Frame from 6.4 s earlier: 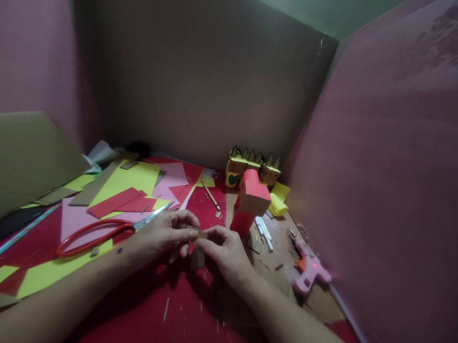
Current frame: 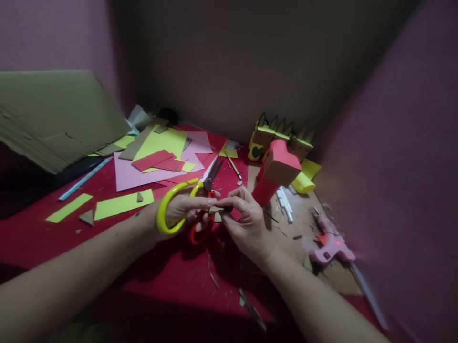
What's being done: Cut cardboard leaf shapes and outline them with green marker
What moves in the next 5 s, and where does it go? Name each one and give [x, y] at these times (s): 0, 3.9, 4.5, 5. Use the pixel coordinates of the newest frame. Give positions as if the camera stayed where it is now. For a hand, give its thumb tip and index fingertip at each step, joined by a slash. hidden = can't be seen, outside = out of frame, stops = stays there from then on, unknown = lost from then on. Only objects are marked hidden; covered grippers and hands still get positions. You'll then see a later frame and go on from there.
scissors with red and yellow handles: [200, 189] [203, 179] [201, 175] [199, 189]
small brown cardboard leaf: [219, 208] [222, 202] [228, 198] [233, 194]
left hand: [223, 204]/[213, 211] [223, 202]/[206, 194] [216, 192]/[209, 186] [202, 199]/[207, 188]
right hand: [221, 208]/[211, 210] [222, 200]/[230, 197] [225, 196]/[233, 194] [231, 190]/[240, 189]

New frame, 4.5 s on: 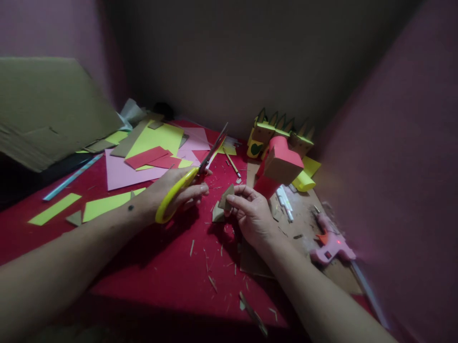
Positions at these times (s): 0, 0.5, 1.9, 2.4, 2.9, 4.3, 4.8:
scissors with red and yellow handles: [198, 173] [196, 188] [198, 206] [197, 207] [192, 187] hidden [183, 177]
small brown cardboard leaf: [226, 197] [232, 193] [231, 195] [229, 195] [227, 196] [189, 223] [189, 223]
left hand: [213, 191]/[207, 184] [199, 198]/[205, 186] [194, 213]/[204, 204] [193, 212]/[202, 208] [212, 205]/[201, 214] unknown
right hand: [224, 195]/[231, 193] [230, 189]/[239, 188] [230, 191]/[241, 188] [231, 191]/[240, 188] [226, 195]/[234, 193] [215, 218]/[216, 205] [211, 206]/[219, 200]

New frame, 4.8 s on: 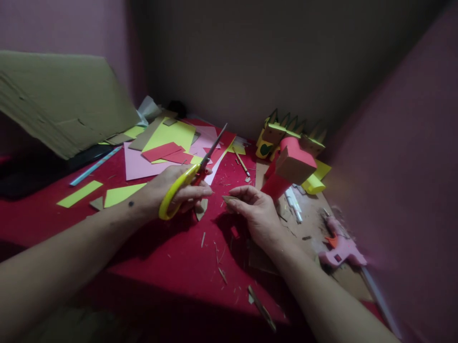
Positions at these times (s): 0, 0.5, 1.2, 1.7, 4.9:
scissors with red and yellow handles: [198, 171] [206, 177] [200, 172] [207, 177] hidden
small brown cardboard leaf: [230, 200] [225, 200] [227, 200] [222, 206] [246, 186]
left hand: [217, 196]/[206, 189] [220, 200]/[216, 188] [220, 194]/[210, 190] [222, 201]/[217, 187] unknown
right hand: [223, 201]/[231, 195] [222, 208]/[227, 194] [224, 202]/[230, 203] [217, 210]/[225, 209] [247, 182]/[252, 180]

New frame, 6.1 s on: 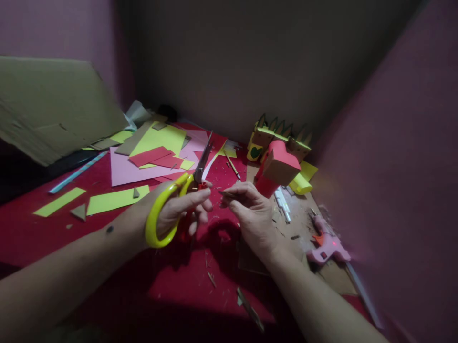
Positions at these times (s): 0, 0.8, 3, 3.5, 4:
scissors with red and yellow handles: [192, 182] [189, 172] hidden hidden hidden
small brown cardboard leaf: [227, 193] [216, 205] [226, 199] [224, 198] [224, 194]
left hand: [220, 193]/[208, 206] [216, 189]/[204, 196] unknown
right hand: [222, 197]/[226, 194] [212, 209]/[220, 202] [225, 194]/[232, 196] stops

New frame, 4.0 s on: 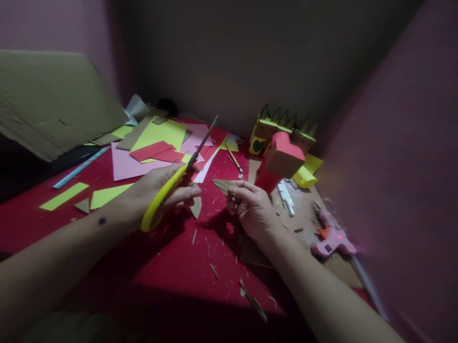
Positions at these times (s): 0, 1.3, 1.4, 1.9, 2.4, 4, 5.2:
small brown cardboard leaf: [195, 207] [195, 207] [195, 207] [195, 207] [195, 207] [195, 207] [214, 183]
small brown cardboard leaf: [225, 187] [229, 191] [232, 187] [234, 189] [223, 189] stops
right hand: [227, 188]/[231, 190] [227, 193]/[225, 186] [231, 192]/[231, 183] [231, 198]/[234, 194] [222, 189]/[227, 196] [222, 192]/[227, 194] [227, 189]/[225, 189]

